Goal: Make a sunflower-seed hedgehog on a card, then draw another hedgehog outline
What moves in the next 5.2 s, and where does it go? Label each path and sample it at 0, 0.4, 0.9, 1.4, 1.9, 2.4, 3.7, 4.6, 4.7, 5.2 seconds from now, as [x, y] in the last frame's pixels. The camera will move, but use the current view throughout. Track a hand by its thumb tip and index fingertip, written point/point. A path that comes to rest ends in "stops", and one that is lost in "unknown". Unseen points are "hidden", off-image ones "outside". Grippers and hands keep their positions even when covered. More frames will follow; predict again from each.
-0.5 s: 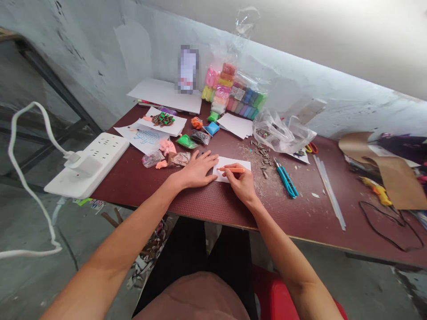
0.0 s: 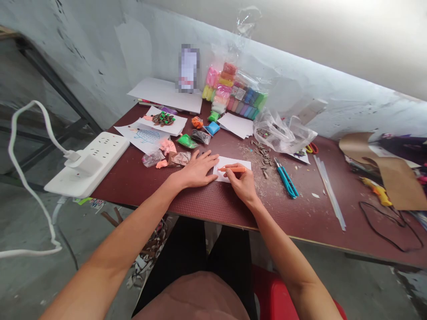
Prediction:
orange marker pen: [232, 169] [232, 169] [232, 169] [231, 170] [231, 169] [235, 172] [234, 172] [239, 174] stops
right hand: [224, 168]/[222, 171] [225, 168]/[222, 171] [224, 168]/[222, 169] [224, 169]/[222, 170] [224, 169]/[222, 171] [227, 170]/[226, 170] [227, 169]/[225, 174] [232, 170]/[230, 175] stops

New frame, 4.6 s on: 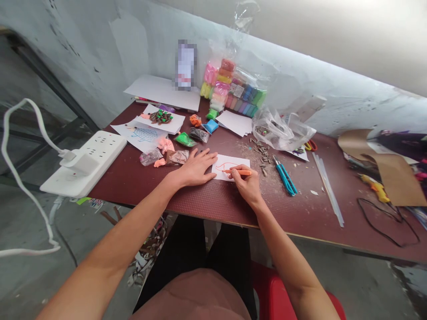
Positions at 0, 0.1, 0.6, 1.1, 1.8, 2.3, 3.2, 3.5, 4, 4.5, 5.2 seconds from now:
orange marker pen: [238, 172] [238, 173] [240, 172] [230, 170] [229, 170] [230, 171] [244, 170] [239, 170] [241, 169] [249, 167] [254, 164]
right hand: [231, 168]/[229, 173] [232, 169]/[229, 173] [234, 168]/[231, 173] [223, 168]/[221, 168] [221, 168]/[220, 168] [223, 168]/[221, 170] [238, 164]/[237, 174] [232, 166]/[231, 174] [235, 165]/[233, 173] [244, 162]/[243, 169] [252, 157]/[248, 168]

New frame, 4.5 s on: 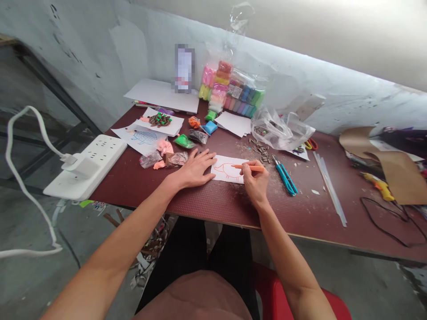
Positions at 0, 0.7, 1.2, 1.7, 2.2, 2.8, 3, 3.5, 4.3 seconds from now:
orange marker pen: [248, 167] [253, 165] [251, 165] [247, 151] [247, 151] [244, 166] [246, 166] stops
right hand: [243, 163]/[242, 170] [250, 157]/[246, 168] [244, 160]/[245, 165] [238, 146]/[245, 158] [247, 145]/[242, 148] [239, 163]/[240, 168] [242, 162]/[237, 163] [239, 161]/[238, 164] [239, 159]/[241, 167]

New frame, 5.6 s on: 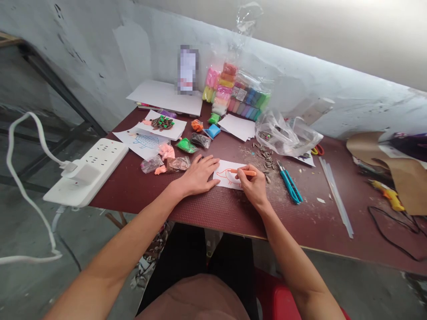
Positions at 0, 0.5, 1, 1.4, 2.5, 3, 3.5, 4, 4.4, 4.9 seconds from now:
orange marker pen: [242, 172] [243, 171] [243, 171] [243, 173] [245, 173] [249, 172] [247, 172] [251, 172] [251, 172] [255, 172]
right hand: [237, 169]/[237, 176] [238, 169]/[239, 176] [239, 168]/[239, 175] [238, 170]/[239, 177] [241, 170]/[241, 177] [244, 169]/[244, 176] [244, 170]/[244, 177] [246, 169]/[246, 176] [245, 169]/[245, 176] [250, 168]/[250, 176]

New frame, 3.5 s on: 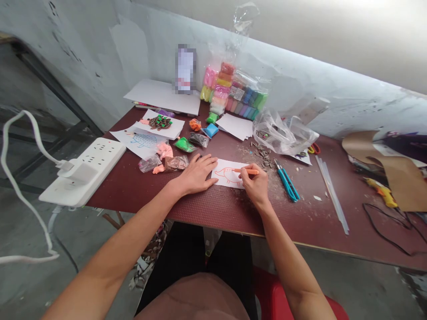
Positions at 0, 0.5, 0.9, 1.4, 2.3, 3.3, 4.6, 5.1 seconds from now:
orange marker pen: [246, 171] [249, 171] [249, 171] [253, 171] [249, 172] [252, 172] [258, 172] [245, 173]
right hand: [242, 168]/[242, 175] [244, 167]/[244, 174] [243, 168]/[244, 175] [248, 166]/[248, 174] [245, 168]/[245, 176] [247, 169]/[247, 176] [253, 170]/[253, 176] [241, 170]/[241, 177]

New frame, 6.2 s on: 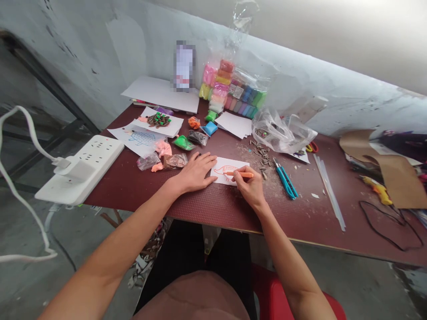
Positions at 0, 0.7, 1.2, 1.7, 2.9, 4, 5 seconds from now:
orange marker pen: [239, 174] [240, 173] [243, 172] [242, 172] [243, 173] [250, 172] [250, 172]
right hand: [234, 171]/[235, 177] [236, 169]/[236, 175] [239, 169]/[239, 175] [238, 169]/[238, 176] [240, 170]/[240, 177] [245, 168]/[246, 175] [247, 169]/[247, 175]

